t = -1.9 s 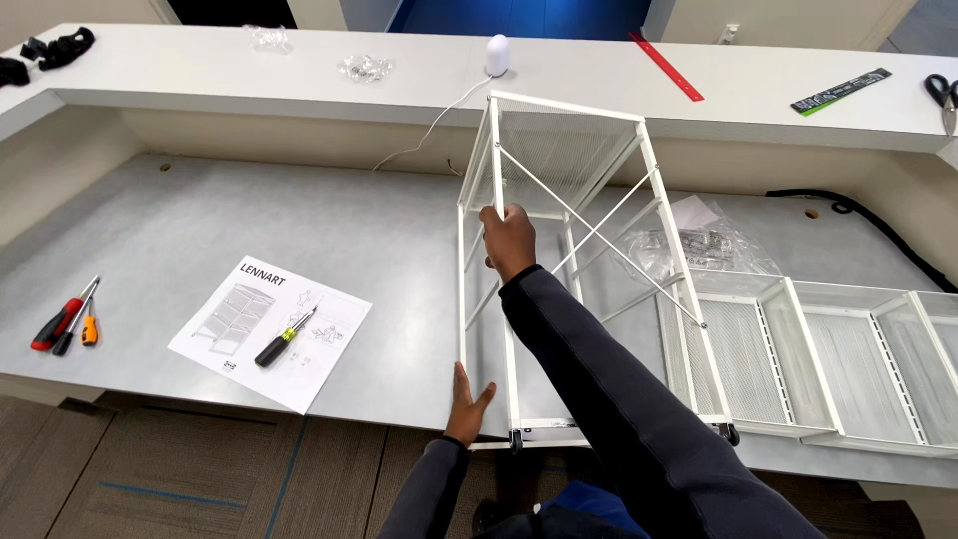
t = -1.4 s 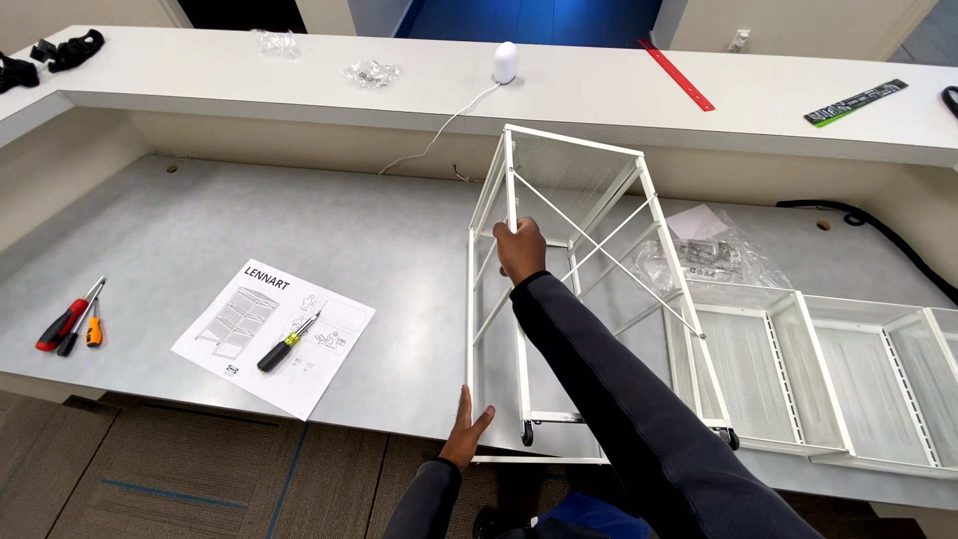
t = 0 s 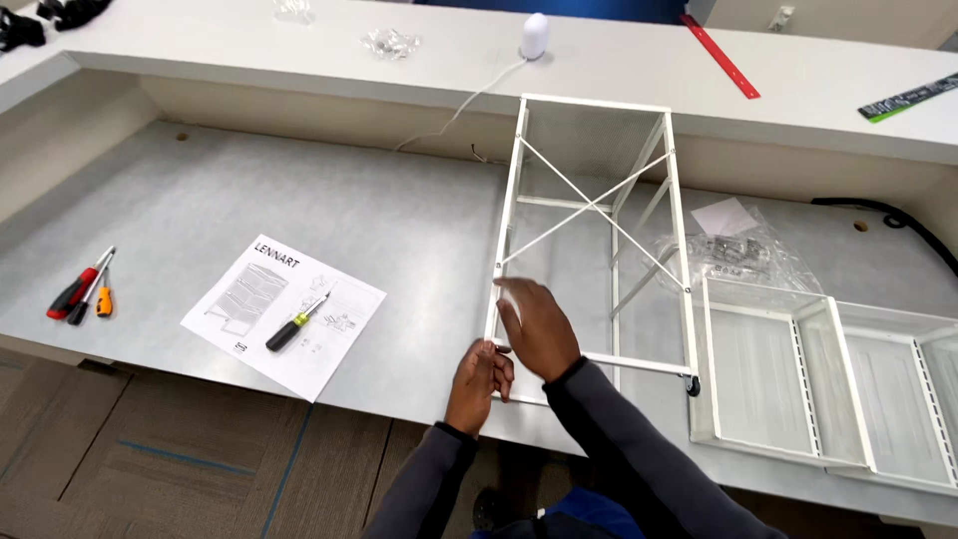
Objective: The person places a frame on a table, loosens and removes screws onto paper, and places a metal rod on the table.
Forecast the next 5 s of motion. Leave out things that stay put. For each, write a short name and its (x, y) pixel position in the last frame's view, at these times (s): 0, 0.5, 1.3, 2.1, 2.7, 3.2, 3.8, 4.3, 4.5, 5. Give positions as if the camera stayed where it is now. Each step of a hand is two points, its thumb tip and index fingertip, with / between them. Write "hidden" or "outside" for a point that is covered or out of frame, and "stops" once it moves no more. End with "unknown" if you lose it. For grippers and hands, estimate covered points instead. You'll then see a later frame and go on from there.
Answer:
white metal drawer frame: (588, 247) (588, 247) (588, 247) (588, 247) (587, 242) (585, 248) (577, 239) (577, 228) (591, 231) (587, 235)
black caster wheel: (501, 350) hidden hidden hidden hidden (602, 493) (390, 426) hidden hidden hidden
black caster wheel: (693, 386) (693, 386) (693, 386) (693, 386) (695, 466) (605, 473) (386, 418) (356, 371) (346, 356) (326, 325)
small metal screw: (500, 264) (500, 264) (500, 264) (500, 264) (491, 259) (490, 260) (487, 254) (507, 257) (529, 266) (535, 270)
left hand: (487, 344)/(504, 356) (479, 333)/(489, 356) (543, 424)/(553, 449) (675, 376)/(682, 393) (663, 431)/(676, 465) (579, 444)/(602, 468) (373, 398)/(396, 407) (326, 358)/(334, 371) (322, 347)/(321, 360) (298, 322)/(287, 304)
right hand: (507, 300)/(499, 280) (484, 312)/(483, 292) (506, 314)/(502, 296) (651, 308)/(644, 320) (647, 298)/(635, 312) (652, 296)/(642, 312) (664, 311)/(654, 323) (673, 320)/(663, 329) (693, 319)/(679, 325) (689, 319)/(688, 327)

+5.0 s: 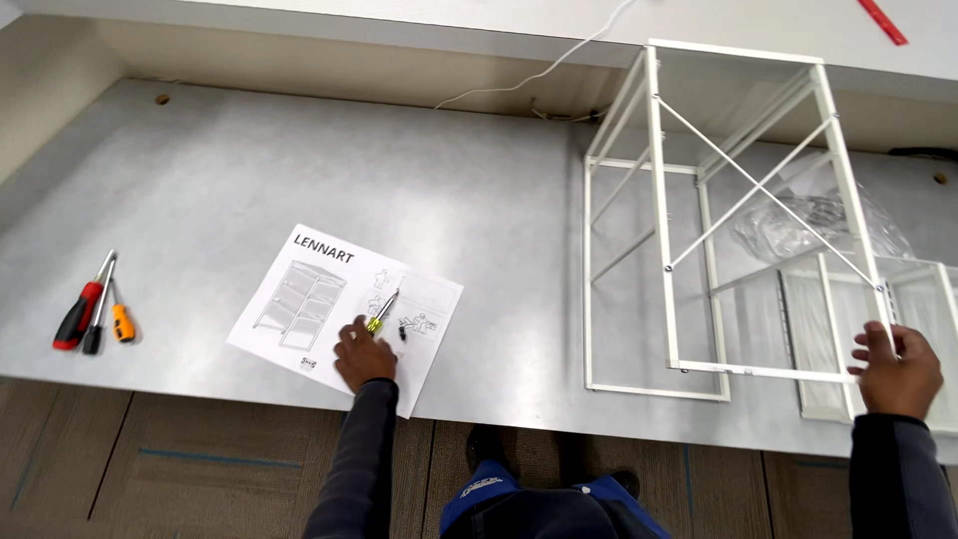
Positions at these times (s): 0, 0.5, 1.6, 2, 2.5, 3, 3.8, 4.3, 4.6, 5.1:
white metal drawer frame: (718, 222) (718, 226) (761, 216) stops
black and yellow screwdriver: (374, 322) (381, 322) (761, 205) (755, 205) (733, 218) (727, 226) (701, 240) (729, 212) (720, 205) (720, 208)
small metal screw: (668, 268) (664, 272) (685, 265) (696, 261) stops
small metal screw: (880, 289) (879, 289) (908, 281) stops
left hand: (381, 337)/(364, 317) (384, 334)/(374, 338) (808, 176)/(777, 165) (802, 187)/(811, 150) (765, 199)/(773, 168) (742, 207)/(767, 190) (715, 220)/(745, 210) (760, 223)/(732, 193) (722, 217)/(732, 203) (754, 209)/(713, 188)
right hand: (872, 325)/(866, 332) (876, 328)/(875, 337) (737, 232)/(739, 197) (745, 213)/(755, 183) (727, 223)/(731, 199) (727, 229)/(731, 201) (691, 249)/(691, 210) (707, 240)/(708, 222) (718, 227)/(722, 183) (703, 242)/(718, 197)

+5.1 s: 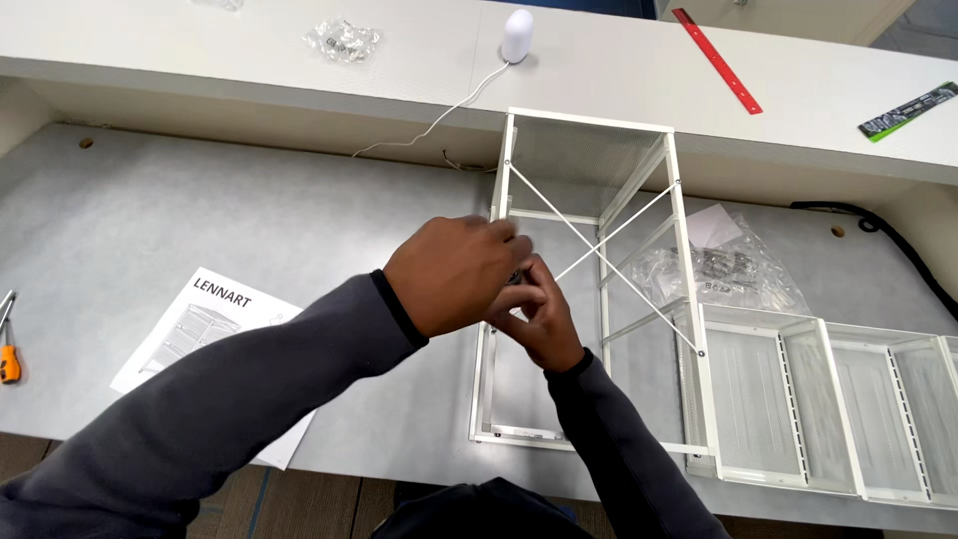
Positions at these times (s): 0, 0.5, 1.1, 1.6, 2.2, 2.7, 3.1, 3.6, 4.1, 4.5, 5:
black and yellow screwdriver: (513, 279) (498, 291) (500, 281) (504, 290) (497, 274) (512, 285) (509, 277) (502, 279) (524, 283) (542, 329) (552, 376)
left hand: (520, 286)/(495, 262) (492, 302)/(522, 274) (509, 294)/(516, 273) (511, 282)/(502, 265) (522, 294)/(506, 270) (511, 259)/(519, 242) (498, 338)/(500, 309) (503, 328)/(503, 320) (485, 328)/(484, 324) (362, 367)/(357, 367) (312, 372)/(294, 355)
right hand: (477, 315)/(498, 270) (493, 303)/(508, 272) (494, 308)/(499, 252) (491, 307)/(505, 252) (486, 317)/(496, 250) (492, 294)/(523, 256) (522, 280)/(503, 238) (517, 266)/(504, 242) (564, 264)/(526, 238) (594, 313)/(561, 291) (600, 362)/(572, 347)

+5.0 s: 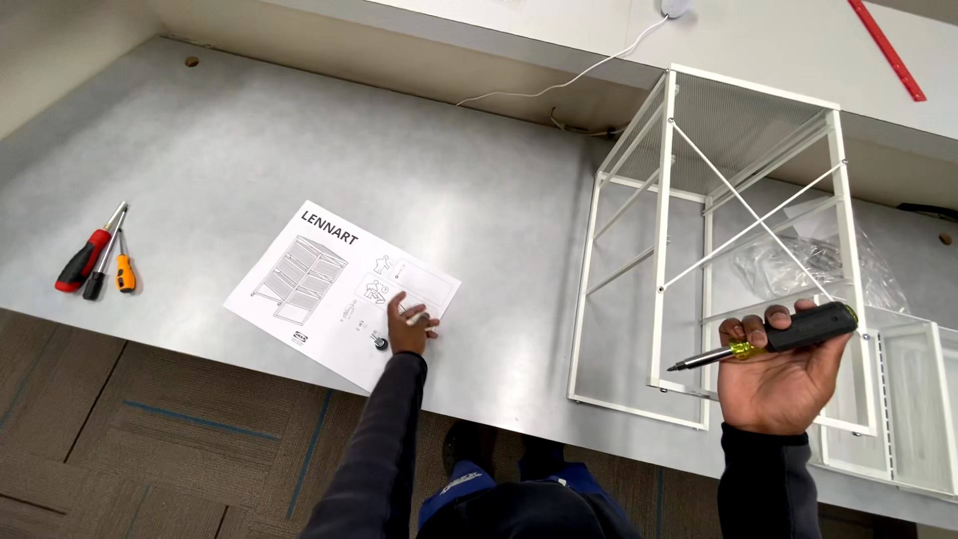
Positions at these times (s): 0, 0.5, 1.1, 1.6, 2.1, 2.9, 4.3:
black and yellow screwdriver: (771, 337) (772, 339) outside outside outside outside outside
left hand: (421, 317)/(402, 298) (465, 335)/(472, 330) (767, 286)/(779, 284) (833, 354)/(842, 318) (912, 308)/(923, 284) outside outside
right hand: (842, 327)/(802, 309) (871, 342)/(806, 312) outside outside outside outside outside

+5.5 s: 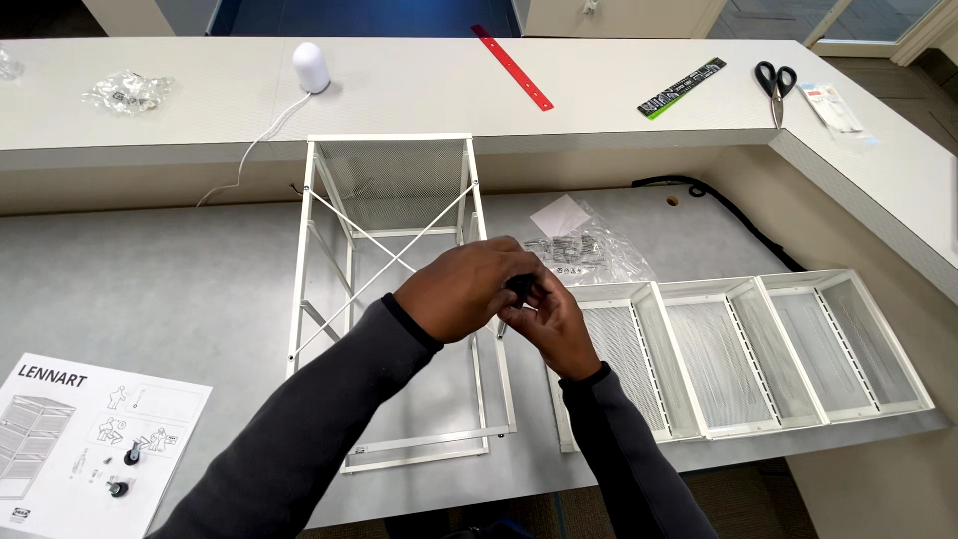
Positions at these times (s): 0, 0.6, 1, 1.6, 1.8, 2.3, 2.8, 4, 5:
black and yellow screwdriver: (516, 290) (517, 290) (540, 298) (522, 296) (526, 292) (516, 288) (517, 288) (511, 303) (526, 291)
left hand: (503, 304)/(529, 276) (521, 306)/(515, 274) (484, 356)/(504, 318) (496, 346)/(499, 326) (497, 344)/(498, 326) (505, 345)/(499, 331) (506, 343)/(503, 323) (500, 340)/(497, 314) (503, 338)/(495, 330)
right hand: (500, 304)/(511, 265) (500, 310)/(519, 275) (532, 293)/(540, 273) (551, 286)/(503, 288) (522, 292)/(527, 258) (546, 278)/(497, 272) (528, 286)/(515, 266) (539, 298)/(516, 276) (504, 299)/(518, 269)

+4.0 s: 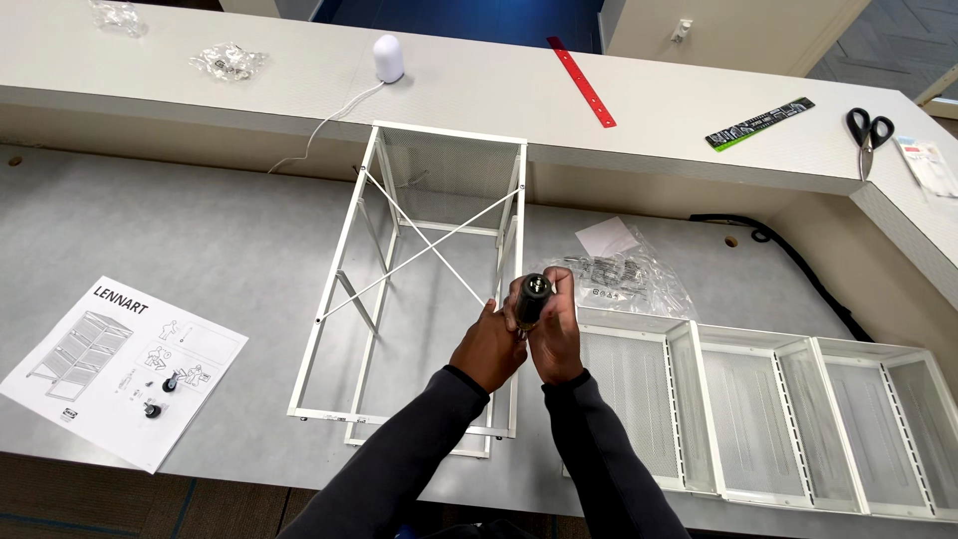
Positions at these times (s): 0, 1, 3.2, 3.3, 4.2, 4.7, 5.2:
black and yellow screwdriver: (531, 301) (550, 293) (624, 399) (608, 390) (613, 203) (551, 133) (547, 133)
left hand: (520, 342)/(522, 317) (524, 342)/(518, 332) (120, 363)/(147, 364) (135, 320)/(147, 316) (518, 226)/(512, 199) stops
right hand: (559, 300)/(542, 277) (526, 296)/(546, 270) (649, 382)/(644, 377) (634, 362)/(629, 350) (650, 191)/(625, 188) (570, 110)/(553, 119) (557, 115)/(542, 123)

